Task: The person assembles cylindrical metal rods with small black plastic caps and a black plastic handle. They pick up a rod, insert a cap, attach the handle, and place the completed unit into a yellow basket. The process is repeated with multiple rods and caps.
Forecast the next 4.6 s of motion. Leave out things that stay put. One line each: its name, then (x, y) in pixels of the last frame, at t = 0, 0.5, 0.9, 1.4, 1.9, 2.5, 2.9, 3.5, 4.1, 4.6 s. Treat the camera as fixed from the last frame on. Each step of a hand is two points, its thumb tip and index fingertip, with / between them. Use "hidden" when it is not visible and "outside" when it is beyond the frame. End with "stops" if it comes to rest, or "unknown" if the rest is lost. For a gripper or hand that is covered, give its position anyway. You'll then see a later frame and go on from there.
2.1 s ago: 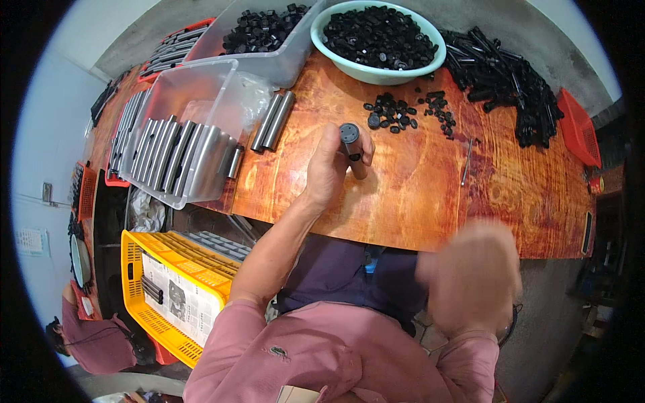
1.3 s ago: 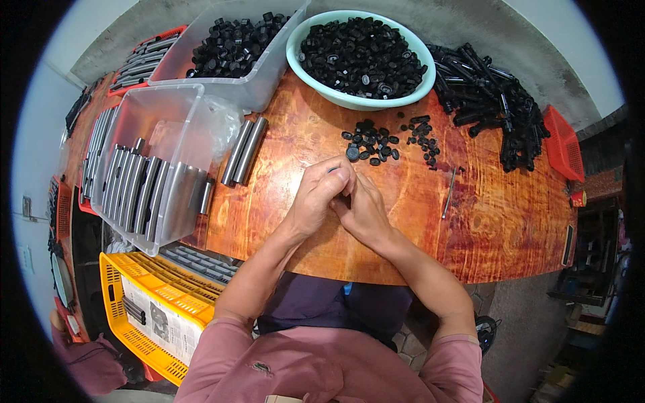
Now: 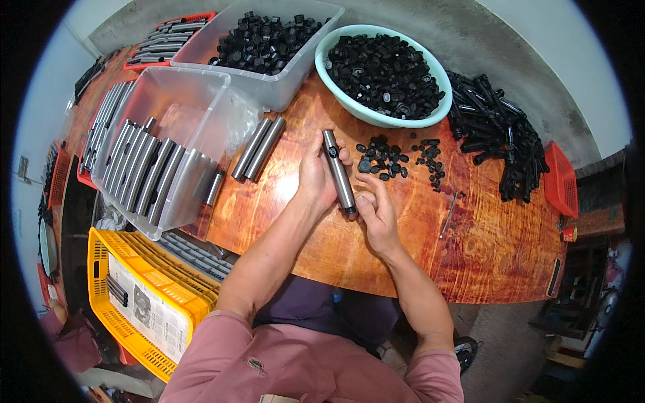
metal rod with black end cap: (340, 173) (333, 167) (334, 168) (343, 177) (353, 185) (365, 197) (367, 196) (368, 211) stops
small black oval cap: hidden hidden (403, 171) (404, 175) (404, 182) (376, 182) hidden hidden hidden hidden
left hand: (316, 131)/(333, 128) (313, 130)/(330, 128) (320, 129)/(341, 127) (339, 139)/(360, 138) (352, 146)/(373, 145) (370, 157)/(387, 155) (380, 167)/(388, 157) (387, 183)/(391, 169) (383, 180)/(390, 204) (384, 182)/(390, 203)
right hand: (356, 199)/(358, 178) (345, 210)/(351, 187) (412, 175)/(415, 166) (405, 180)/(409, 167) (405, 186)/(411, 174) (380, 193)/(384, 177) (380, 192)/(386, 179) (396, 182)/(390, 170) (394, 180)/(394, 166) (395, 180)/(393, 165)

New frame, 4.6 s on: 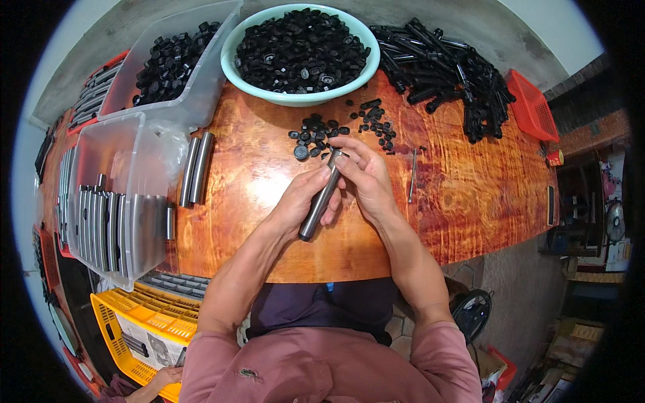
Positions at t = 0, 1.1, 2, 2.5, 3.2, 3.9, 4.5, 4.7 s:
metal rod with black end cap: (321, 196) (302, 192) (303, 202) (303, 208) (299, 213) (272, 221) (218, 223) (195, 248)
left hand: (326, 164)/(340, 184) (308, 202)/(313, 174) (307, 212)/(305, 193) (310, 215)/(305, 199) (309, 219)/(303, 206) (250, 198)/(278, 190) (216, 214)/(230, 210) (195, 239)/(203, 220)
right hand: (337, 159)/(332, 142) (327, 178)/(321, 168) (322, 197)/(319, 189) (298, 164)/(307, 163) (294, 168)/(302, 169) (318, 145)/(317, 163) (331, 148)/(330, 167) (328, 147)/(328, 166)

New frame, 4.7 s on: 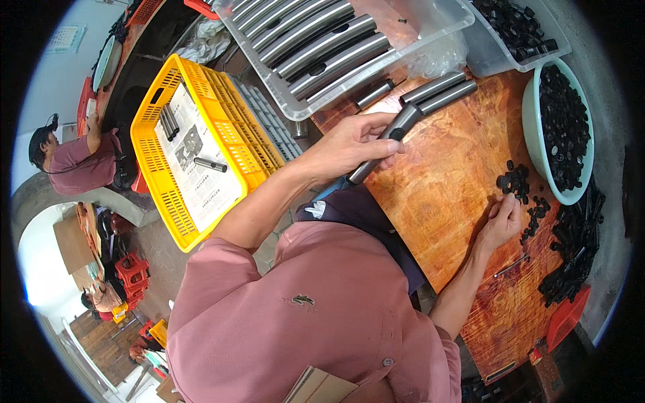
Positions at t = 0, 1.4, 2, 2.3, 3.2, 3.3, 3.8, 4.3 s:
metal rod with black end cap: (384, 144) (202, 150) (219, 128) (208, 119) (194, 95) (193, 97) (185, 107) (182, 110)
left hand: (402, 145)/(410, 132) (196, 149)/(200, 148) (220, 131)/(214, 134) (210, 125)/(209, 128) (199, 103)/(196, 104) (196, 107)/(194, 110) (188, 117)/(186, 122) (184, 120)/(180, 124)
right hand: (513, 195)/(498, 201) (516, 182)/(504, 196) (516, 185)/(506, 199) (514, 185)/(507, 202) (516, 188)/(510, 205) (516, 188)/(510, 203) (518, 190)/(513, 199) (519, 188)/(515, 198)

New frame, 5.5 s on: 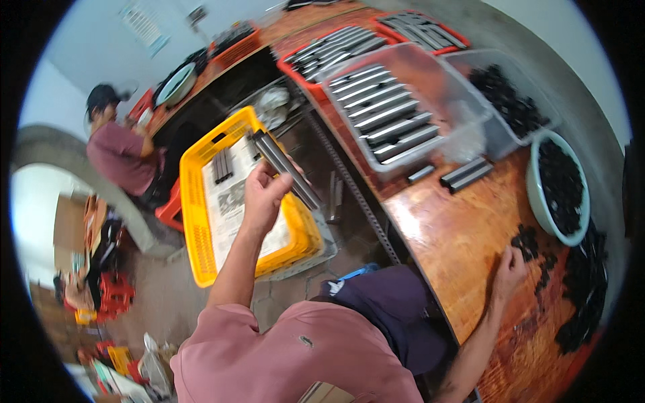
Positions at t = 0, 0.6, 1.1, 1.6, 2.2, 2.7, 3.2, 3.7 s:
metal rod with black end cap: (286, 169) (502, 234) (513, 260) (514, 244) (511, 245) (492, 274) (470, 296) (507, 277)
left hand: (293, 179)/(290, 165) (498, 223)/(497, 229) (498, 264)/(514, 247) (508, 260)/(522, 241) (508, 254)/(521, 236) (505, 277)/(509, 283) (480, 309)/(476, 308) (505, 279)/(507, 281)
right hand: (508, 249)/(506, 252) (511, 257)/(518, 245) (508, 263)/(522, 253) (525, 266)/(528, 256) (515, 259)/(514, 255) (523, 249)/(523, 247) (449, 193)/(448, 185) (406, 191)/(410, 190)

